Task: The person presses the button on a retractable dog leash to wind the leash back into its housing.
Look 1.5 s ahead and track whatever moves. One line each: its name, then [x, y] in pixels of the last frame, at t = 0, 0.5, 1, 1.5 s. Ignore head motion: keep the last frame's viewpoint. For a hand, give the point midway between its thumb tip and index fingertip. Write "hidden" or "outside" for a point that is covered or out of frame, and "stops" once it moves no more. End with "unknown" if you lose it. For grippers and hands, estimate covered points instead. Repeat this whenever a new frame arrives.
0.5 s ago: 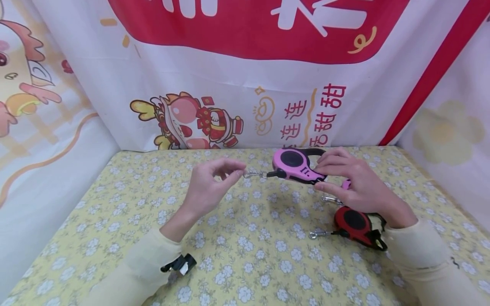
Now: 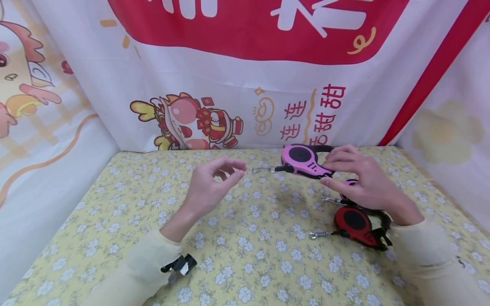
pink retractable dog leash: [307, 161] [339, 153] [349, 157] [348, 162]
left hand: [241, 169] [274, 173] [308, 177] [319, 180]
right hand: [317, 177] [346, 168] [356, 169] [351, 171]

